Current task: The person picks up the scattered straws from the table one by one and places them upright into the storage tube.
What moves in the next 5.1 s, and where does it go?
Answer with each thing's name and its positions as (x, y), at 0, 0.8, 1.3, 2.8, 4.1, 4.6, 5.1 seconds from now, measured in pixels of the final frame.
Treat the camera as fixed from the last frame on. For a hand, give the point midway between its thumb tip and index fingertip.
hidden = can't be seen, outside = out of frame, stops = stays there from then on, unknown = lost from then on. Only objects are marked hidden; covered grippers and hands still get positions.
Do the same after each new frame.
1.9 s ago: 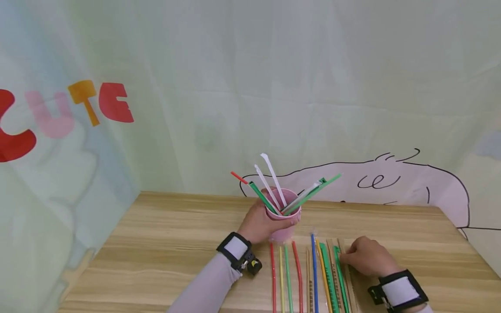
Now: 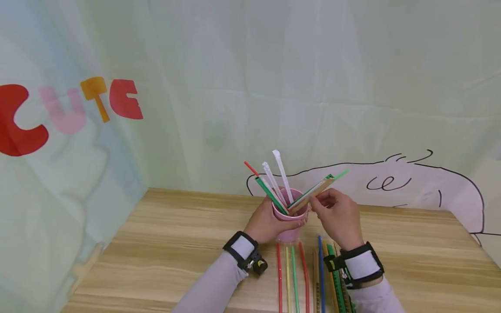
red plastic straw: (280, 278) (280, 278) (280, 278) (265, 272) (263, 192) stops
left hand: (289, 206) (284, 208) (283, 208) (261, 252) (247, 185) (256, 193) (285, 208)
right hand: (303, 199) (287, 202) (273, 206) stops

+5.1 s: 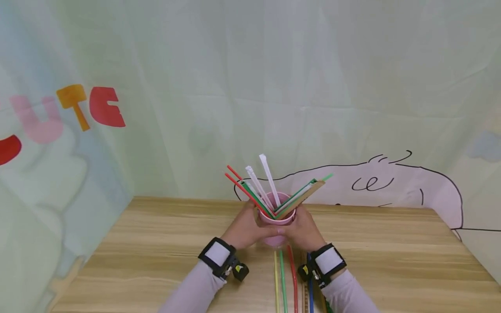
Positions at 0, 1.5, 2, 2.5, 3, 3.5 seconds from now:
green paper-wrapped straw: hidden (337, 284) (337, 284) (337, 282) (340, 280) (344, 257)
right hand: (262, 211) (288, 218) (323, 254) (322, 260) (323, 259) (343, 218)

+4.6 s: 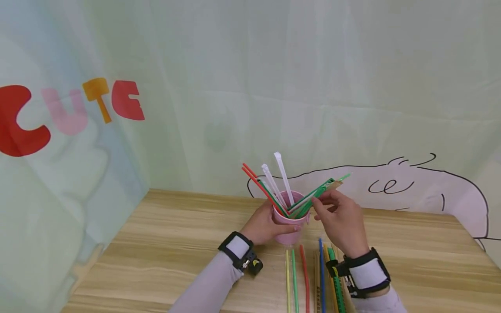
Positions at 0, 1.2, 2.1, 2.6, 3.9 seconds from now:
yellow plastic straw: (288, 282) (288, 282) (288, 282) (288, 283) (264, 243)
left hand: (285, 210) (284, 212) (259, 226) (277, 268) (255, 214)
right hand: (303, 198) (273, 209) stops

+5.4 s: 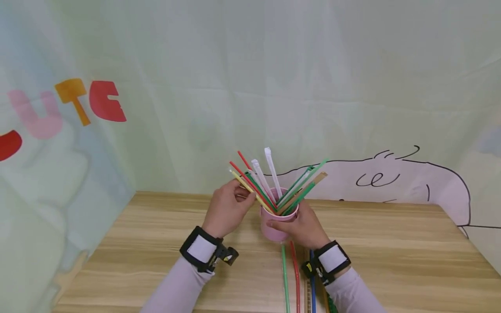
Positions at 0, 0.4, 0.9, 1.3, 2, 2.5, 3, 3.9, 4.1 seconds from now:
left hand: (246, 191) (251, 197) (268, 204) (279, 208) stops
right hand: (262, 207) (262, 207) (263, 208) (268, 207) (267, 211) (278, 210) (317, 240) (319, 257) (321, 252)

